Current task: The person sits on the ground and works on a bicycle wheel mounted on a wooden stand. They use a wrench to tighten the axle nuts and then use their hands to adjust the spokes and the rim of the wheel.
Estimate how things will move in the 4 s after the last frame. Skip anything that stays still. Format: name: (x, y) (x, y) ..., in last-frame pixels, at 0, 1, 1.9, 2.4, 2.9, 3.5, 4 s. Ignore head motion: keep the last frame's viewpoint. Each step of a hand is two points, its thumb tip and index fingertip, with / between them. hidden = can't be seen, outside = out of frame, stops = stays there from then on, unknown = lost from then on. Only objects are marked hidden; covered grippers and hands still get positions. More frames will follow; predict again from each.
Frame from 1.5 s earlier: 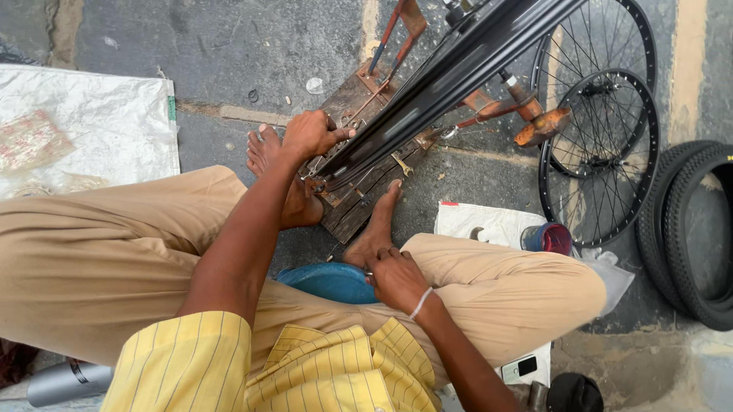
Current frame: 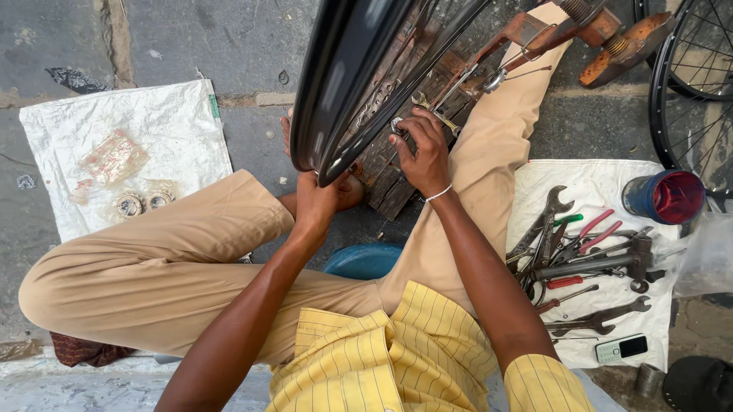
black spoked bicycle wheel: (384, 63) (375, 75) (388, 63) (382, 68) (432, 36) (567, 7) outside
small round metal spoke wrench: (397, 125) (400, 127) (399, 128) (404, 129) (412, 143) hidden hidden
left hand: (345, 169)/(347, 171) (362, 167)/(346, 145) (363, 127)/(333, 97) (354, 175)/(340, 159) (326, 132)/(301, 117) (406, 268)/(298, 156) (502, 196)/(473, 82)
right hand: (394, 136)/(400, 126) (394, 138)/(400, 130) (397, 139)/(403, 130) (397, 137)/(405, 130) (406, 157)/(415, 144) (408, 156)/(423, 121) (484, 127)/(523, 61)

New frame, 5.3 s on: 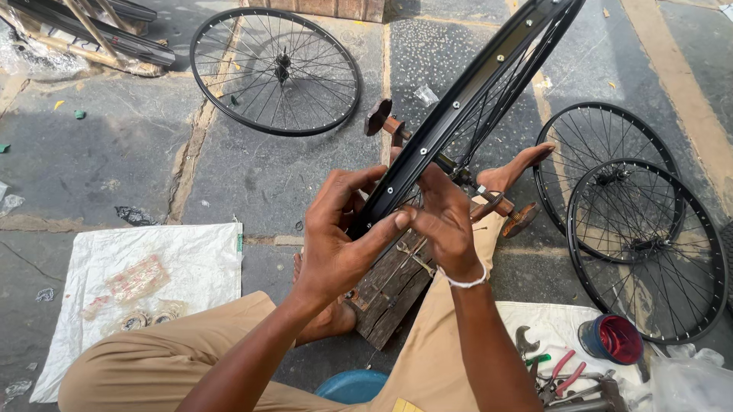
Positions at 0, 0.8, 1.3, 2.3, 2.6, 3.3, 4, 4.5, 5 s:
black spoked bicycle wheel: (458, 132) (448, 136) (451, 129) (450, 140) (445, 141) (438, 138) (434, 142) (433, 140) (404, 173)
small round metal spoke wrench: hidden hidden (407, 200) (422, 179) (427, 173) (411, 189) (395, 204) (419, 217) (435, 226)
left hand: (407, 219)/(385, 173) (397, 223)/(379, 179) (391, 236)/(364, 175) (400, 229)/(387, 180) (380, 225)/(370, 167) (387, 227)/(373, 184) (386, 225)/(371, 179) (386, 220)/(373, 200) (320, 222)/(343, 211)
right hand: (407, 210)/(403, 167) (381, 215)/(408, 191) (399, 216)/(413, 199) (381, 218)/(404, 192) (415, 200)/(431, 182) (394, 215)/(403, 187) (392, 220)/(409, 182) (408, 182)/(390, 186) (430, 239)/(435, 233)

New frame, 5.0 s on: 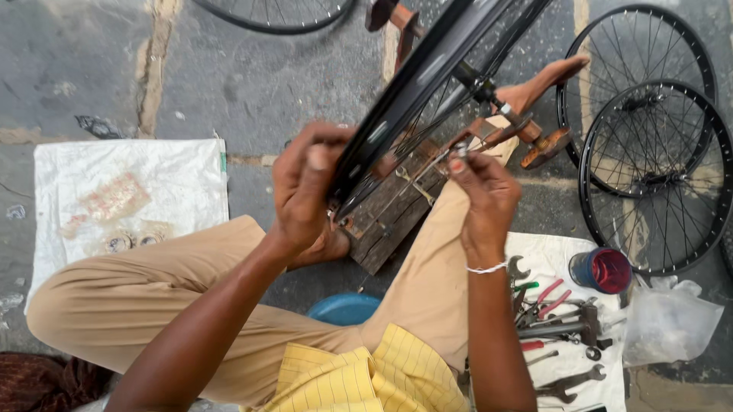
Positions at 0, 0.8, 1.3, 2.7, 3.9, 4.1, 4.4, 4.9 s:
black spoked bicycle wheel: (441, 80) (394, 119) (397, 118) (393, 125) (482, 57) (490, 56) (488, 56) (493, 49)
left hand: (324, 142)/(354, 127) (330, 213)/(338, 220) (358, 212)/(345, 193) (350, 215)/(336, 198) (395, 186)/(370, 118) (402, 186)/(378, 123) (403, 183)/(387, 105) (404, 177)/(381, 120)
right hand: (452, 167)/(458, 160) (387, 185)/(404, 214) (387, 185)/(403, 215) (382, 190)/(400, 219) (391, 166)/(397, 110) (384, 150)/(395, 113) (389, 174)/(418, 138) (393, 138)/(416, 120)

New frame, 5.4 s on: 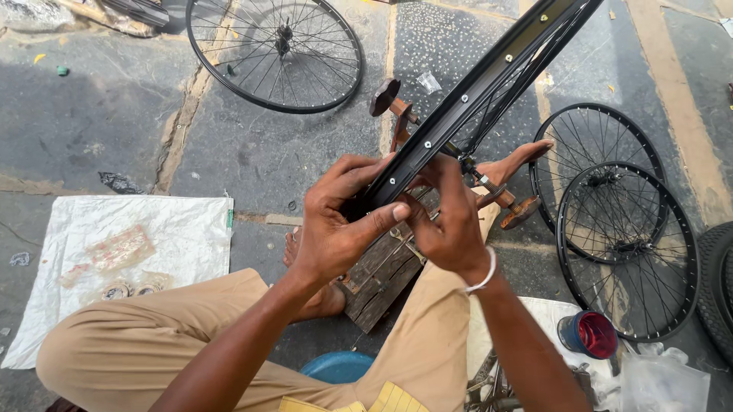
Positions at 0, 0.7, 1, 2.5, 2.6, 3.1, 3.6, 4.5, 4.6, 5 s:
black spoked bicycle wheel: (464, 120) (467, 122) (468, 123) (443, 144) (443, 144) (407, 163) (402, 166) (411, 156) (419, 154) (416, 163)
small round metal spoke wrench: hidden hidden (469, 131) (395, 240) (389, 236) (380, 239) stops
left hand: (405, 210)/(395, 158) (419, 196)/(407, 145) (458, 159)/(445, 78) (363, 231)/(361, 235) (312, 243)/(316, 247) (325, 245)/(324, 246) (342, 255)/(321, 220) (376, 207)/(358, 185) (401, 182)/(381, 144) (366, 227)/(354, 213)
right hand: (406, 194)/(408, 158) (409, 189)/(424, 172) (456, 156)/(471, 143) (391, 245)/(398, 242) (383, 247)/(390, 240) (375, 246)/(381, 239) stops

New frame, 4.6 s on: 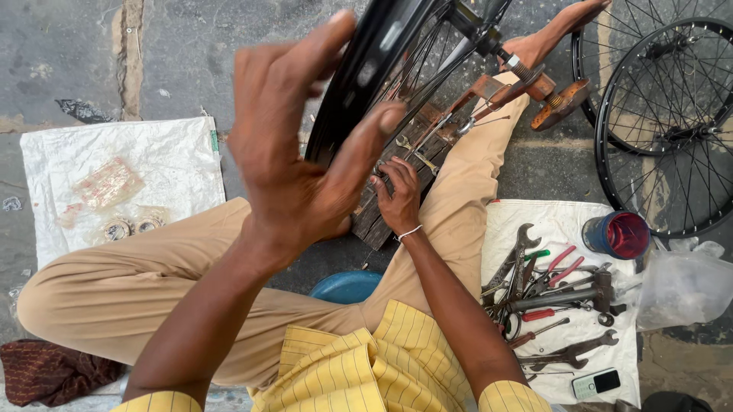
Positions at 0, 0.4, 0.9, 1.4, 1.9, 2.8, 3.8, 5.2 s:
black spoked bicycle wheel: (401, 69) (403, 77) (396, 81) (415, 52) (470, 2) (483, 8) (481, 12) (436, 57)
small round metal spoke wrench: (379, 168) (381, 168) (378, 171) (369, 168) hidden hidden hidden (409, 180)
left hand: (376, 120)/(331, 64) (348, 172)/(328, 157) (349, 190)/(333, 172) (342, 199)/(303, 145) (376, 166)/(345, 96) (387, 167)/(342, 58) (420, 126)/(383, 12) (356, 136)/(338, 145)
right hand: (373, 175)/(380, 166) (375, 177)/(382, 169) (374, 179)/(381, 172) (363, 185)/(378, 167) (369, 134)/(363, 84) (389, 123)/(390, 83) (392, 108)/(417, 63) (407, 185)/(410, 186)

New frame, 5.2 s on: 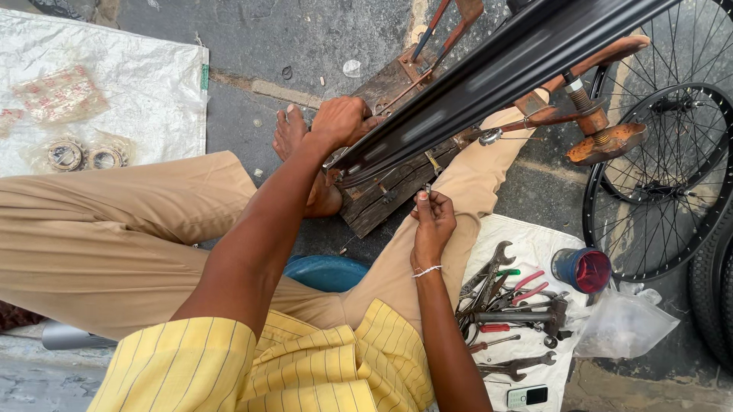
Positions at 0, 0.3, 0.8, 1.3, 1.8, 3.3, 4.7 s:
black spoked bicycle wheel: (498, 74) (498, 72) (494, 75) (493, 79) (490, 76) (440, 85) (722, 105)
small round metal spoke wrench: (426, 190) (425, 189) (420, 190) (359, 194) (359, 191) (353, 203) hidden
left hand: (385, 126)/(361, 126) (385, 125)/(360, 129) (383, 125)/(362, 128) (376, 122)/(362, 126) (375, 122)/(358, 128) (299, 110)/(285, 113) (463, 264)/(454, 173)
right hand: (423, 195)/(424, 196) (422, 194)/(424, 195) (412, 195)/(417, 196) (345, 192)/(367, 194) (353, 179)/(366, 188) (351, 187)/(364, 188) (460, 190)/(510, 175)

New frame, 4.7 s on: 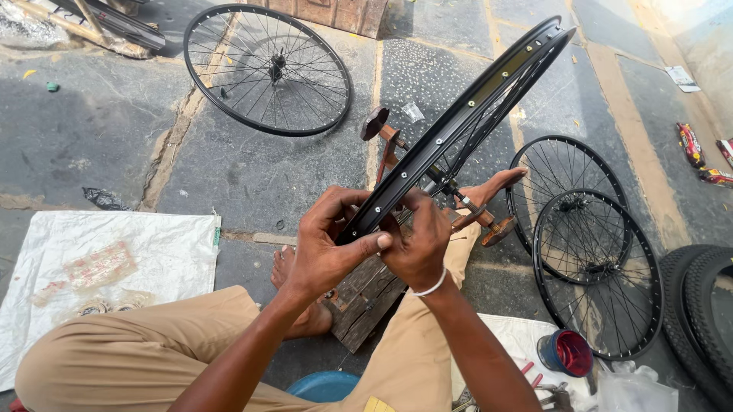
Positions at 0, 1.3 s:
left hand: (390, 245)/(373, 204) (394, 238)/(378, 184)
right hand: (378, 211)/(397, 196) (393, 205)/(405, 194)

